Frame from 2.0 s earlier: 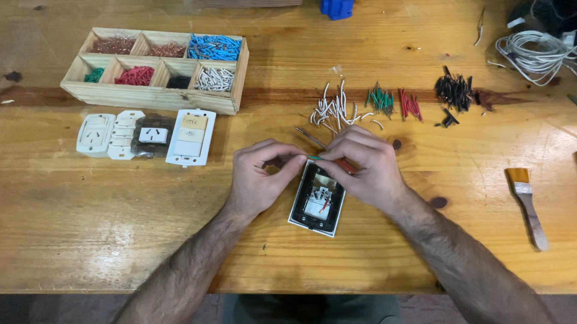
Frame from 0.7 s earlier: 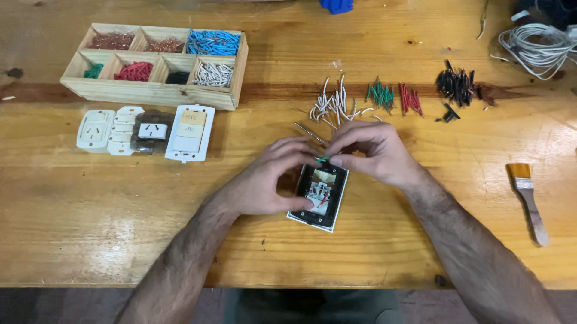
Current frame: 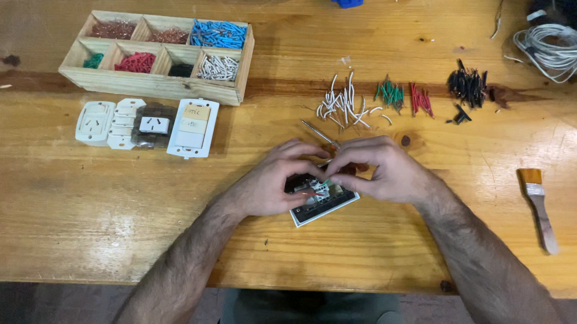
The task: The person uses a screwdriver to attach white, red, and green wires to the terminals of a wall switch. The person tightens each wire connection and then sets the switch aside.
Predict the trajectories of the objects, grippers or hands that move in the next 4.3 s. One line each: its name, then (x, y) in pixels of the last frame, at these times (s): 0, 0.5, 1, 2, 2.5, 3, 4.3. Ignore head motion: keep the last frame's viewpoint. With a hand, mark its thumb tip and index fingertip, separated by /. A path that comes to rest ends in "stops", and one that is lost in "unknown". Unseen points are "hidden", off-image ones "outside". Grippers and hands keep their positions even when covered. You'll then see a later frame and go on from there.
right hand: (331, 181)/(328, 177) (334, 184)/(333, 180) (332, 181)/(331, 179) (322, 186)/(323, 184) (320, 186)/(326, 186) (319, 187)/(323, 184) (341, 164)/(341, 158)

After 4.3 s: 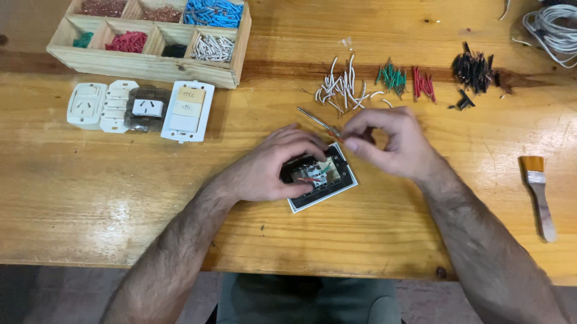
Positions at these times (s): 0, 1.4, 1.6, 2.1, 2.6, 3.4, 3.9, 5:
black and white wall switch: (316, 177) (293, 131) (294, 133) (296, 137) (296, 140) stops
orange-handled screwdriver: (334, 132) (348, 133) (347, 134) (350, 138) (345, 142) (346, 142) (347, 143) (342, 146)
left hand: (315, 190)/(326, 161) (302, 142)/(300, 125) (301, 144)/(300, 127) (304, 148)/(305, 132) (302, 151)/(304, 137) (302, 150)/(304, 136) (304, 153)/(306, 138) (299, 151)/(302, 137)
right hand: (340, 150)/(340, 143) (350, 142)/(352, 129) (349, 132)/(349, 134) (343, 147)/(352, 136) (340, 147)/(349, 143) (339, 152)/(343, 145) (343, 143)/(350, 144) (339, 154)/(339, 145)

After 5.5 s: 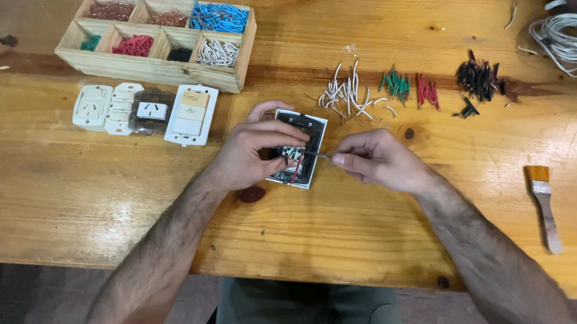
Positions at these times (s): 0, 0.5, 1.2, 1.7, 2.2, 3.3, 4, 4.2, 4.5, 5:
black and white wall switch: (296, 149) (295, 148) (316, 173) (310, 157) (295, 135) (300, 145) (302, 147) (296, 143) (287, 136) (293, 137)
orange-handled screwdriver: (337, 157) (362, 128) (340, 146) (350, 141) (353, 141) (351, 149) (349, 152) (349, 144) (355, 124) (349, 143)
short green wire: hidden hidden hidden hidden hidden (303, 148) (305, 152) (302, 147) (296, 138) (288, 125)
left hand: (297, 159)/(302, 145) (302, 157)/(305, 139) (322, 176)/(319, 158) (316, 168)/(314, 148) (300, 147)/(300, 128) (303, 159)/(307, 142) (302, 161)/(310, 145) (299, 156)/(305, 138) (293, 143)/(292, 119) (298, 139)/(294, 115)
right hand: (337, 160)/(335, 168) (346, 150)/(345, 142) (322, 164)/(318, 157) (341, 158)/(340, 137) (352, 154)/(353, 142) (341, 158)/(346, 153) (346, 148)/(356, 165) (350, 150)/(358, 157) (361, 126)/(354, 127) (320, 161)/(324, 132)

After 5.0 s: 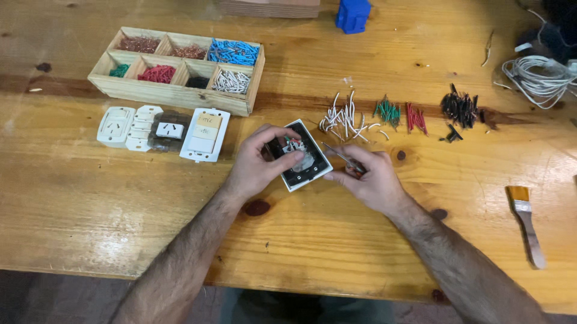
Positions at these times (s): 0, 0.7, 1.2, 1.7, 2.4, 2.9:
black and white wall switch: (298, 155) (309, 151) (326, 163) (323, 171) (294, 138) (287, 105)
orange-handled screwdriver: (347, 161) (352, 152) (365, 136) (356, 140) (383, 132) (378, 132)
short green wire: (293, 144) (304, 145) (326, 154) (321, 163) (295, 126) (288, 93)
left hand: (302, 157)/(299, 136) (310, 167)/(298, 127) (307, 166)/(297, 127) (306, 170)/(307, 160) (281, 140)/(272, 142) (279, 109)/(272, 114)
right hand: (321, 177)/(325, 151) (337, 160)/(334, 131) (349, 144)/(342, 132) (343, 149)/(339, 130) (368, 134)/(365, 132) (361, 135)/(360, 134)

